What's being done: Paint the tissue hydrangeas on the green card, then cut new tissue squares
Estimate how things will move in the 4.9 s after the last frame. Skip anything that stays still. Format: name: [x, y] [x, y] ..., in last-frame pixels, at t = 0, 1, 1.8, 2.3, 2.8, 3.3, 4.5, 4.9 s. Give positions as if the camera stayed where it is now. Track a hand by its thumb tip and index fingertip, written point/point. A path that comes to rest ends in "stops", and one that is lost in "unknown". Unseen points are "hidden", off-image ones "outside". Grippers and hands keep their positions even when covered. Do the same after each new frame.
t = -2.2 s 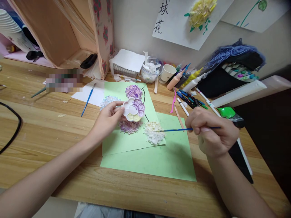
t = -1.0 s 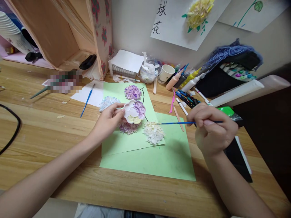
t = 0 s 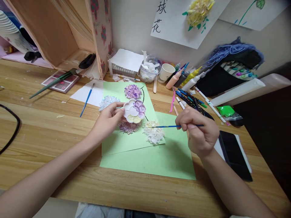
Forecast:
white flower-shaped paint palette: [134, 111] [133, 109] [139, 116] [124, 109] [147, 113] [184, 102] [179, 112] [181, 111]
thin blue paintbrush: [175, 126] [201, 102] [174, 130] [185, 110] [186, 83] [205, 84] [190, 90] [192, 88]
left hand: [127, 108]/[128, 105] [127, 106]/[126, 103] [134, 114]/[132, 110] [119, 104]/[118, 105] [140, 107]/[140, 106] [181, 93]/[176, 95] [178, 99]/[180, 104] [177, 90]/[173, 96]
right hand: [187, 125]/[186, 133] [222, 112]/[216, 111] [194, 136]/[182, 136] [207, 111]/[198, 112] [201, 88]/[187, 86] [190, 128]/[200, 93] [186, 128]/[189, 100] [188, 126]/[194, 100]

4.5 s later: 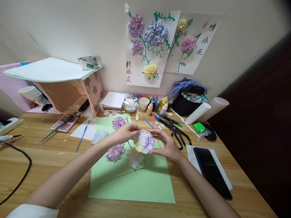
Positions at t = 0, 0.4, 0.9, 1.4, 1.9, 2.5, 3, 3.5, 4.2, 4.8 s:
white flower-shaped paint palette: [144, 142] [146, 140] [156, 133] [156, 133] [149, 135] [135, 137] [136, 137] [131, 144] [125, 161] [113, 144]
thin blue paintbrush: [150, 125] [151, 123] [161, 114] [159, 113] [154, 119] [141, 125] [143, 126] [139, 130] [129, 142] [143, 142]
green card with tissue hydrangeas: [115, 145] [115, 145] [117, 146] [116, 143] [112, 143] [112, 142] [110, 142] [105, 145] stops
left hand: [140, 133]/[145, 135] [136, 128]/[140, 130] [98, 127]/[97, 130] [99, 126]/[99, 126] [89, 130]/[89, 133] [84, 129]/[86, 130] [88, 135]/[86, 131] [112, 144]/[120, 142] [122, 151]/[124, 158] [108, 145]/[112, 140]
right hand: [151, 154]/[150, 132] [152, 152]/[152, 132] [159, 144]/[164, 126] [160, 142]/[163, 127] [153, 144]/[155, 128] [138, 144]/[141, 132] [138, 145]/[143, 132] [135, 153]/[138, 139] [134, 172]/[129, 149] [157, 151]/[148, 147]

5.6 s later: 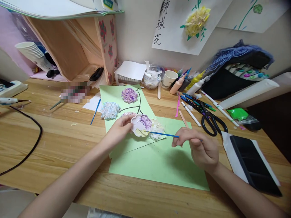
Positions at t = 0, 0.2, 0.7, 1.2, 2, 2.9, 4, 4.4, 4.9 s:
white flower-shaped paint palette: [141, 125] [141, 124] [134, 117] [135, 117] [137, 120] [139, 122] stops
thin blue paintbrush: [170, 136] [179, 132] [190, 123] [188, 127] [193, 125] [189, 125] [184, 130] [183, 131] [181, 134]
left hand: [136, 125]/[139, 116] [136, 123]/[137, 115] [130, 115]/[130, 109] [131, 115]/[131, 109] [132, 117]/[133, 110] [135, 118]/[136, 113] stops
right hand: [195, 141]/[179, 146] [215, 136]/[194, 140] [215, 122]/[198, 128] [212, 129]/[195, 135] [230, 129]/[205, 134] [226, 123]/[204, 132] [208, 133]/[192, 140] [208, 136]/[192, 142] [203, 144]/[188, 147]

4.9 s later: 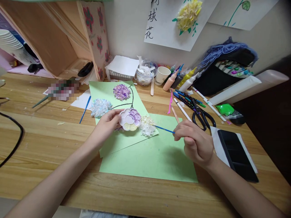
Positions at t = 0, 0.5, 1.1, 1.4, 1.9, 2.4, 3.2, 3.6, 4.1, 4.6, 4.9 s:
thin blue paintbrush: [170, 131] [164, 134] [163, 133] [191, 121] [185, 125] [180, 128] [169, 132] [163, 135] [164, 134] [192, 123] [187, 126]
right hand: [190, 140]/[177, 143] [191, 141]/[173, 145] [191, 137]/[175, 143] [233, 121]/[205, 131] [213, 123]/[196, 134] [202, 131]/[189, 138] [198, 137]/[180, 144] [189, 142]/[174, 148] [188, 137]/[174, 144] [231, 120]/[204, 131] [216, 123]/[196, 132]

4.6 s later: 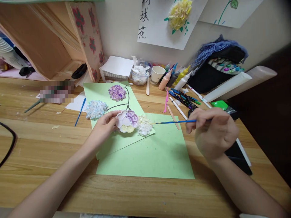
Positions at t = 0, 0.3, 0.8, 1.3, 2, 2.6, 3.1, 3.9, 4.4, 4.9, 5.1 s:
thin blue paintbrush: [184, 122] [180, 124] [177, 125] [177, 125] [182, 127] [166, 131] [165, 132] [182, 130] [182, 128] [167, 131] [163, 133]
right hand: [220, 117]/[196, 128] [206, 120]/[189, 130] [200, 123]/[185, 132] [198, 123]/[185, 133] [201, 124]/[187, 135] [195, 133]/[176, 140] [194, 133]/[177, 142] [212, 127]/[197, 142] [210, 124]/[194, 141] [201, 133]/[180, 142] [191, 133]/[175, 142]

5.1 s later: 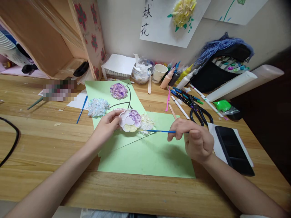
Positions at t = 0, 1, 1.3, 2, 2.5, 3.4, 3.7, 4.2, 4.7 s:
thin blue paintbrush: [165, 131] [184, 125] [184, 129] [182, 129] [175, 132] [160, 130] [160, 129] [181, 127] [177, 128]
right hand: [194, 131]/[177, 141] [219, 116]/[196, 132] [213, 127]/[191, 139] [210, 127]/[188, 138] [207, 131]/[186, 142] [186, 132]/[169, 140] [186, 132]/[169, 140] [214, 126]/[191, 137] [205, 126]/[187, 138]

